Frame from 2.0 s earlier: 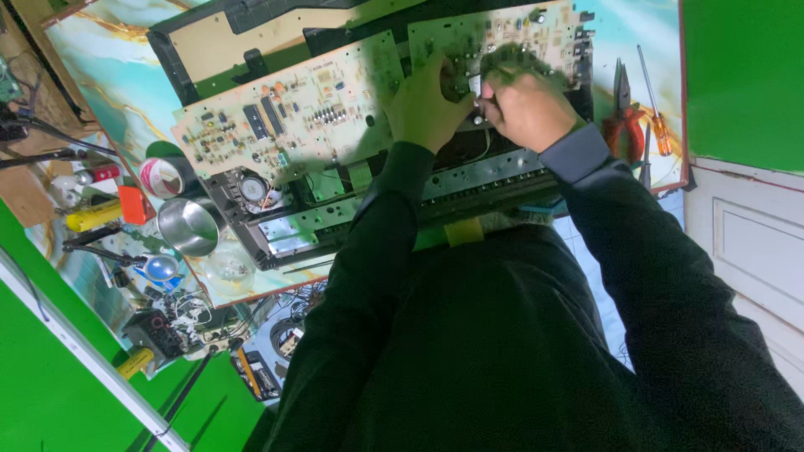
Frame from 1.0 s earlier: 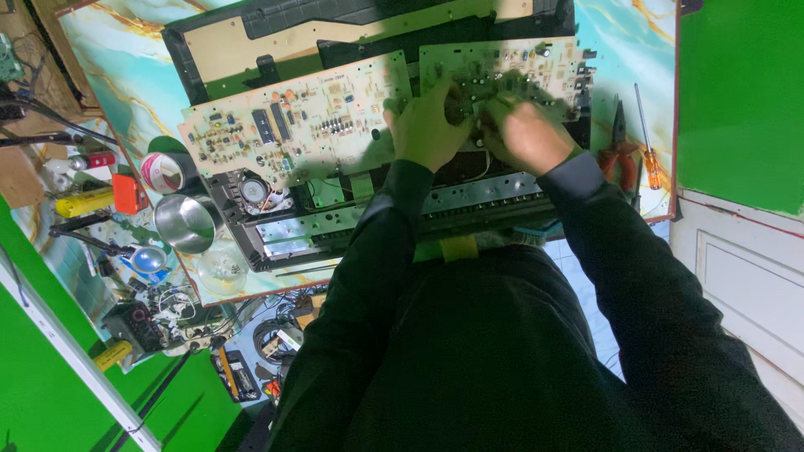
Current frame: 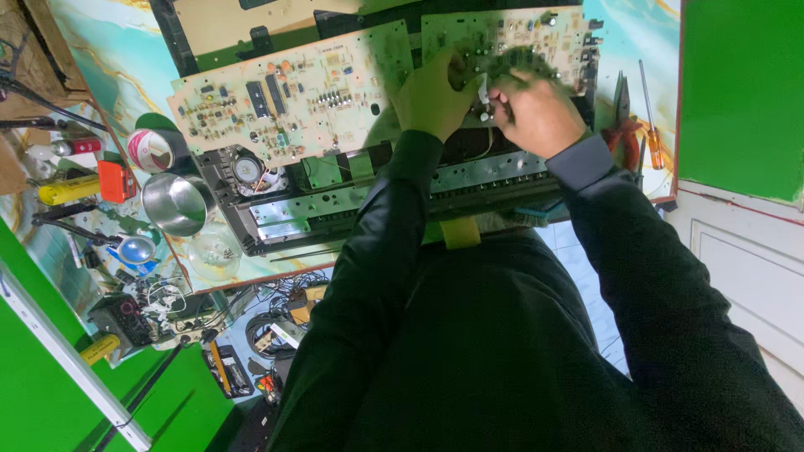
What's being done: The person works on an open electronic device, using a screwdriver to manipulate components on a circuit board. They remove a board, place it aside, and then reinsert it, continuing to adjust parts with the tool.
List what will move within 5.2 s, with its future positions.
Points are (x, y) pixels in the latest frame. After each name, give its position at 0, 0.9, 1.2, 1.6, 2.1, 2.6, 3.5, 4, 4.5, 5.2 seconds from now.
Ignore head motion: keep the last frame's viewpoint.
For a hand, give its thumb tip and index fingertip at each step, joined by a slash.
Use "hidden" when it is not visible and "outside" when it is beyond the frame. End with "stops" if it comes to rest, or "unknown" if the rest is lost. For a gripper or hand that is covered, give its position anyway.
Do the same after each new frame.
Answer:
left hand: (479, 80)/(459, 66) (474, 94)/(454, 57) (469, 98)/(450, 60) (474, 92)/(452, 60) (475, 96)/(455, 65) (474, 97)/(451, 64) (461, 99)/(449, 60) (466, 100)/(447, 60) (466, 100)/(447, 62) (446, 89)/(441, 46)
right hand: (501, 105)/(499, 98) (491, 115)/(492, 98) (489, 120)/(484, 98) (488, 109)/(493, 100) (491, 113)/(490, 98) (489, 117)/(484, 98) (492, 118)/(493, 106) (488, 123)/(484, 100) (490, 115)/(494, 103) (494, 124)/(496, 105)

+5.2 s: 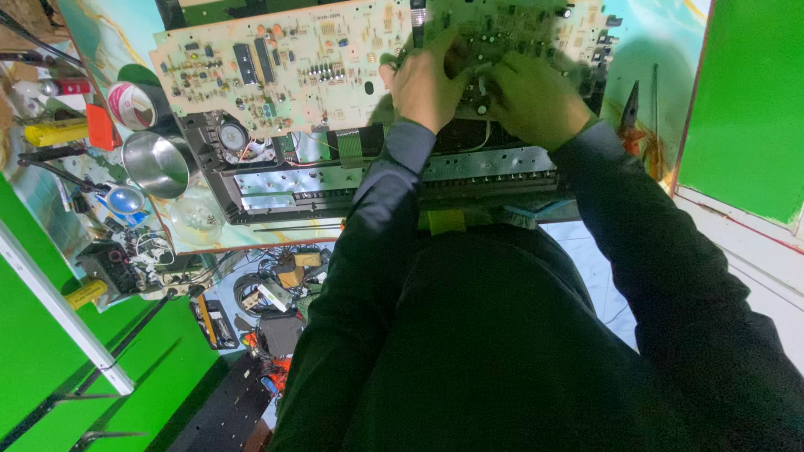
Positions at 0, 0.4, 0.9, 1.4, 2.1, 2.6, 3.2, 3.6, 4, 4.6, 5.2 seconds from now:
left hand: (448, 64)/(446, 17) (468, 75)/(451, 34) (469, 73)/(451, 32) (469, 71)/(454, 29) (467, 73)/(452, 30) (467, 76)/(453, 36) stops

